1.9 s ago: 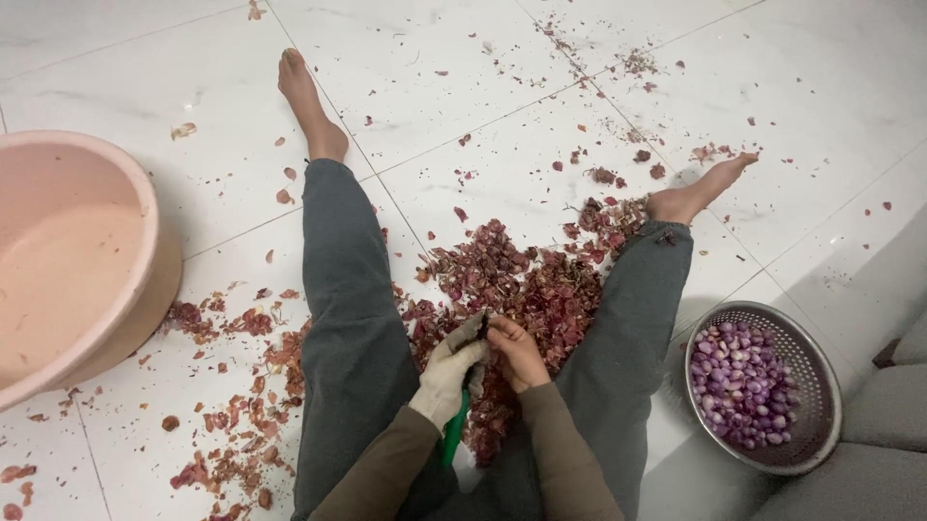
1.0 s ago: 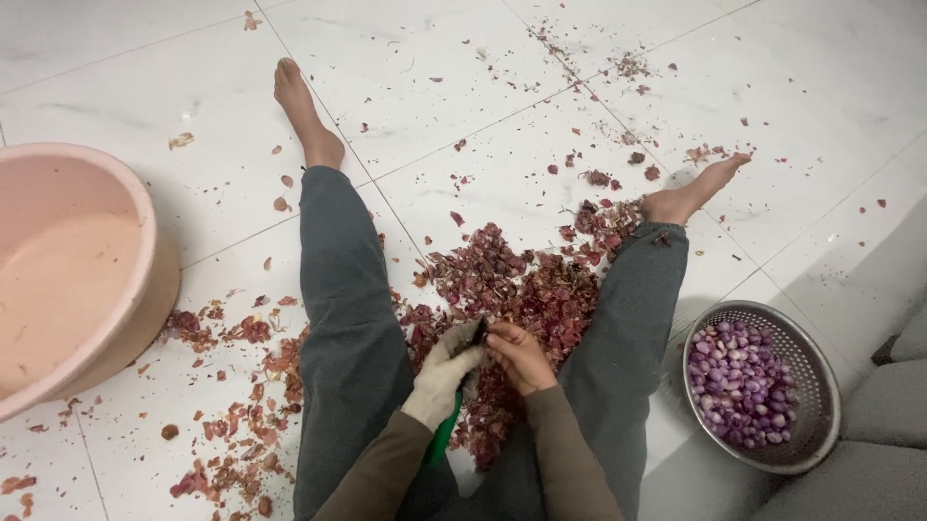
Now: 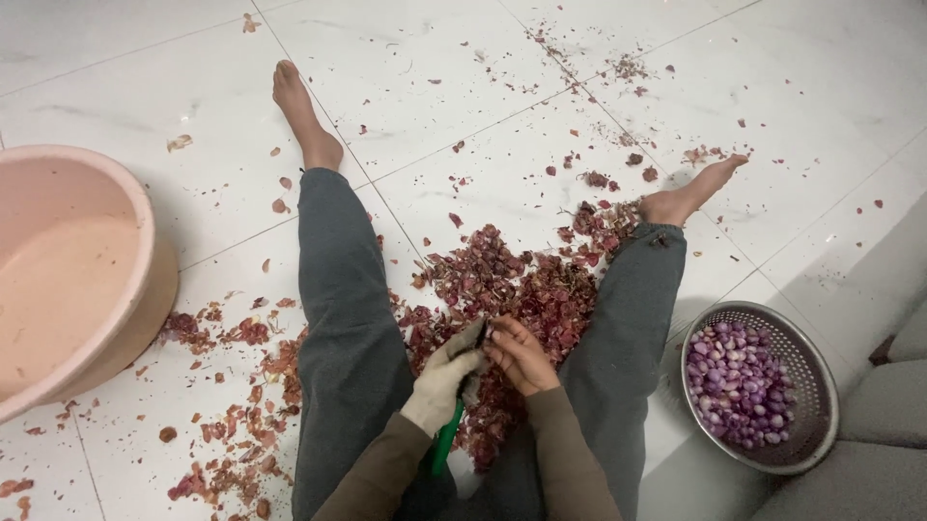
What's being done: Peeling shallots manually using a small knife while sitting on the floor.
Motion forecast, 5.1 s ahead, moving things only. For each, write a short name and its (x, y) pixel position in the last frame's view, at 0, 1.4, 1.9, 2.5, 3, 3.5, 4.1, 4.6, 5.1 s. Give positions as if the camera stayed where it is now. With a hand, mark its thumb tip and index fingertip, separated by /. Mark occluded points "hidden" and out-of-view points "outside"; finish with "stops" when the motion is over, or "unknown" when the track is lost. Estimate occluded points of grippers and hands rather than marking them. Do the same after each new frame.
green-handled knife: (461, 399) (436, 379) (444, 385) (456, 393) (457, 398) (440, 388) (440, 386) (452, 392) (451, 396)
small shallot: hidden hidden (493, 311) (489, 330) (480, 333) hidden hidden hidden hidden
small shallot: hidden hidden hidden hidden hidden hidden (474, 293) (485, 318) (473, 331)
left hand: (479, 357)/(477, 325) (446, 332)/(429, 308) (453, 340)/(444, 313) (480, 354)/(477, 321) (467, 350)/(466, 334) (447, 337)/(445, 309) (441, 338)/(446, 315) (470, 354)/(475, 320) (462, 345)/(462, 327)
right hand: (493, 335)/(493, 322) (540, 311)/(540, 305) (489, 322)/(489, 303) (484, 333)/(487, 326) (483, 335)/(482, 322) (516, 339)/(516, 327) (479, 301)/(474, 284) (488, 329)/(486, 314) (482, 337)/(478, 324)

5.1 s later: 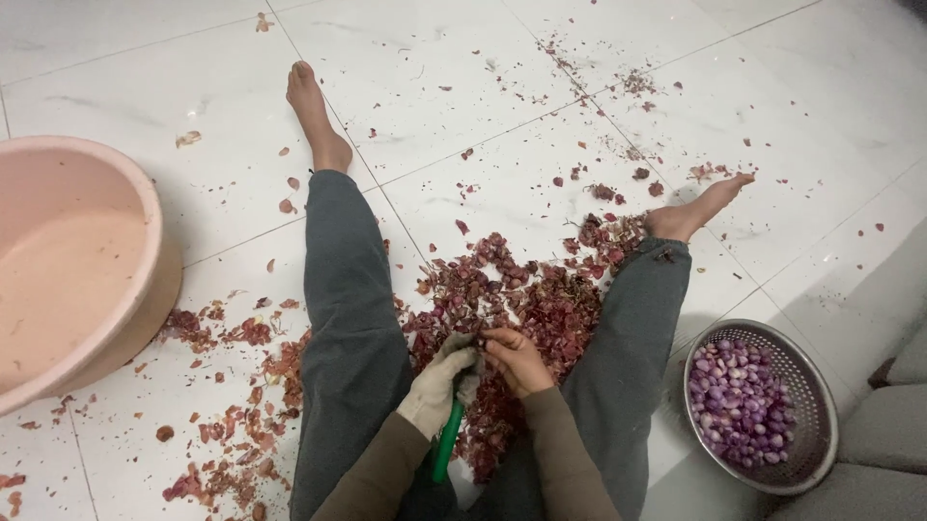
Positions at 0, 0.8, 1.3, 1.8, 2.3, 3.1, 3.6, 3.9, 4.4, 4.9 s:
green-handled knife: (458, 405) (460, 405) (459, 407) (462, 411) (461, 411) (455, 406) (446, 386) (449, 395) (458, 398) (461, 400)
small shallot: hidden hidden hidden hidden hidden hidden hidden (491, 284) (486, 326) (484, 337)
left hand: (470, 354)/(470, 337) (477, 359)/(476, 336) (477, 364)/(481, 334) (483, 368)/(488, 333) (480, 368)/(483, 328) (467, 357)/(472, 328) (450, 341)/(448, 339) (443, 348)/(459, 347) (477, 366)/(473, 319) (480, 355)/(473, 329)
right hand: (488, 347)/(485, 333) (490, 349)/(487, 339) (497, 345)/(493, 326) (500, 345)/(499, 329) (510, 344)/(504, 325) (671, 348)/(667, 329) (508, 302)/(501, 290) (495, 296)/(493, 277) (490, 335)/(488, 318) (484, 344)/(485, 337)

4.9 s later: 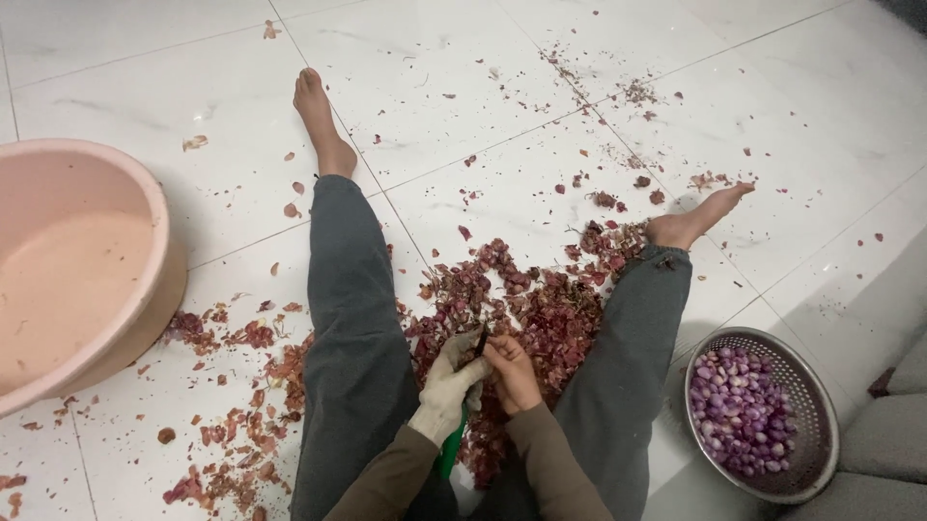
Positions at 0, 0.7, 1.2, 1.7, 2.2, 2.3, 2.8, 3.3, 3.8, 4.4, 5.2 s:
small shallot: hidden hidden hidden (501, 308) (491, 326) (489, 324) (503, 341) (501, 345) (501, 339) (498, 349) (501, 342)
left hand: (484, 360)/(477, 334) (466, 357)/(469, 326) (465, 356)/(469, 332) (474, 354)/(467, 323) (473, 343)/(467, 324) (468, 342)/(463, 324) (499, 372)/(494, 329) (494, 370)/(494, 336) (491, 371)/(490, 335) (492, 372)/(497, 339) (489, 371)/(494, 332)
right hand: (487, 349)/(488, 341) (593, 317)/(582, 307) (521, 291)/(516, 279) (500, 320)/(502, 299) (489, 338)/(497, 304) (489, 336)/(497, 310) (507, 349)/(508, 339) (509, 351)/(500, 337) (507, 351)/(503, 330) (503, 359)/(504, 344) (513, 350)/(506, 332)

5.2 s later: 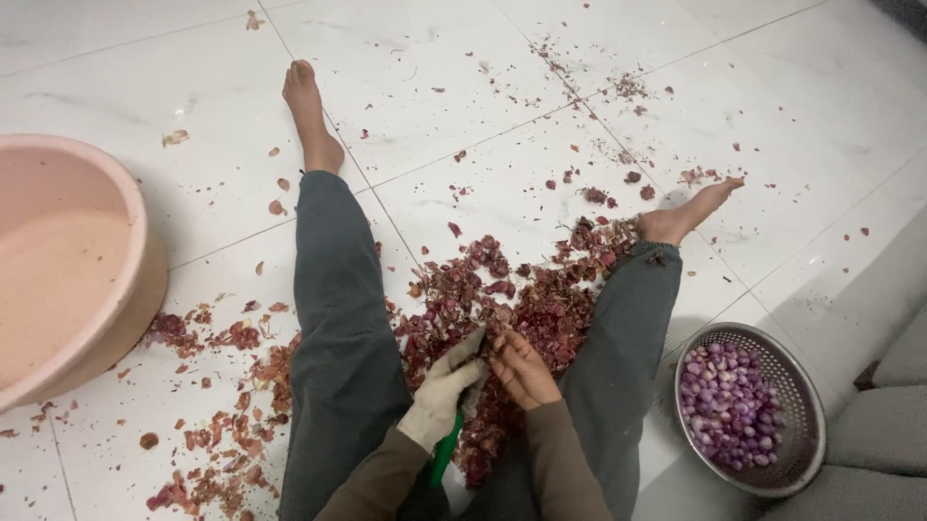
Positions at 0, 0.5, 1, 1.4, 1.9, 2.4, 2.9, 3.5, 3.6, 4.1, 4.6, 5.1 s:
left hand: (482, 370)/(486, 331) (483, 367)/(486, 331) (475, 369)/(486, 333) (474, 372)/(487, 333) (479, 378)/(488, 333) (476, 372)/(483, 337) (468, 368)/(482, 335) (472, 369)/(483, 335) (470, 369)/(483, 334) (473, 368)/(487, 338) (464, 360)/(469, 329) (457, 357)/(460, 331)
right hand: (506, 348)/(499, 329) (505, 348)/(497, 329) (502, 350)/(496, 333) (500, 350)/(493, 324) (502, 351)/(496, 332) (497, 353)/(492, 334) (495, 354)/(493, 330) (499, 351)/(493, 334) (498, 351)/(491, 333) (497, 350)/(492, 331) (496, 352)/(492, 324) (631, 336)/(630, 321)

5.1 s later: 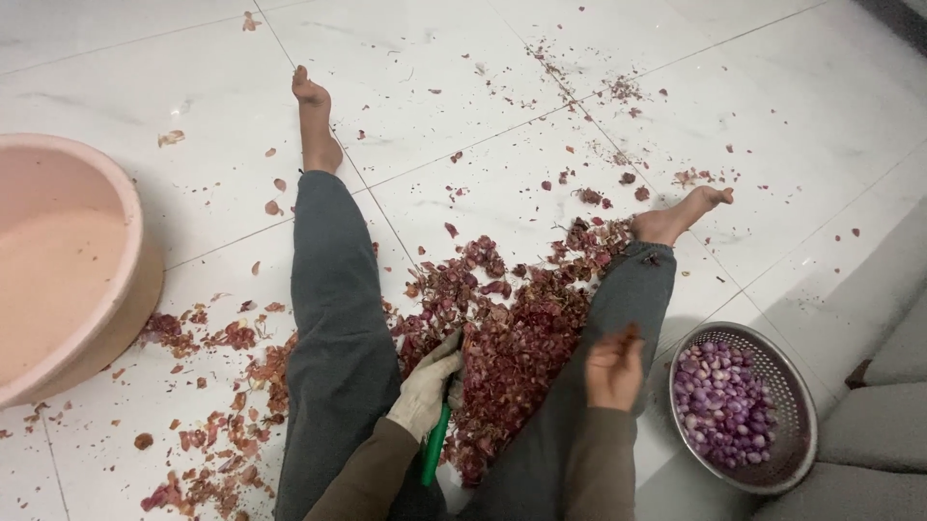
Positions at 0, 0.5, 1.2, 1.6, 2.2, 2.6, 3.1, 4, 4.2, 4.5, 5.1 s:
small shallot: hidden hidden (469, 334) (481, 345) (474, 342) (486, 344) (492, 346) (489, 340) (491, 346) (484, 348) (492, 343)
left hand: (456, 359)/(459, 333) (458, 363)/(457, 331) (453, 352)/(460, 330) (449, 351)/(455, 346) (449, 351)/(454, 340) (460, 360)/(449, 331) (484, 371)/(483, 337) (474, 367)/(479, 331) (482, 373)/(484, 339) (470, 364)/(476, 340) (482, 376)/(484, 335)
right hand: (629, 339)/(628, 324) (507, 290)/(497, 288) (486, 351)/(480, 333) (497, 350)/(490, 335) (488, 353)/(482, 335) (495, 350)/(493, 335) (496, 351)/(496, 345) (500, 350)/(495, 333) (497, 351)/(495, 340) (492, 355)/(482, 340) (499, 350)/(499, 335)

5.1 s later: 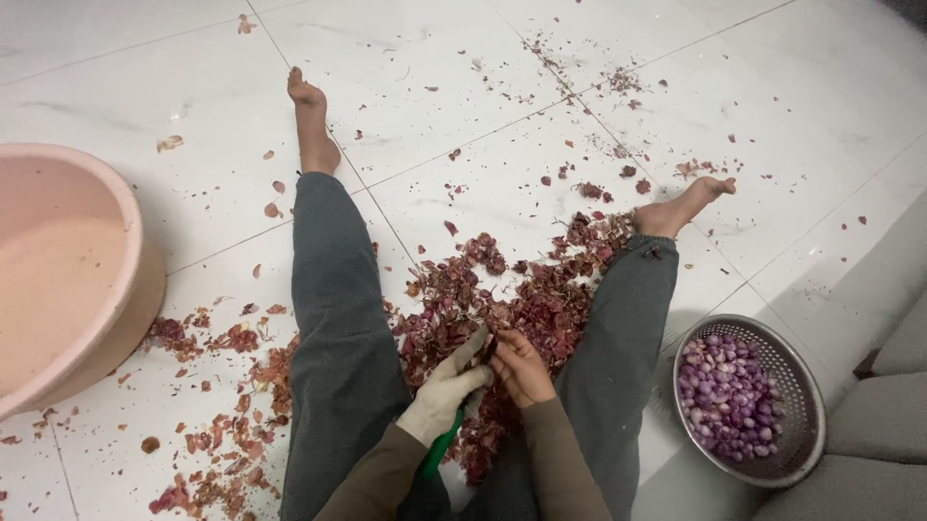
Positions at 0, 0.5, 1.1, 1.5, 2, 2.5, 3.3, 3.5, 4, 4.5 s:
left hand: (483, 373)/(484, 331) (469, 360)/(478, 335) (487, 370)/(486, 335) (474, 362)/(481, 336) (483, 367)/(489, 338) (477, 363)/(482, 330) (464, 356)/(460, 322) (481, 372)/(486, 333) (464, 359)/(473, 327) (467, 357)/(468, 326)

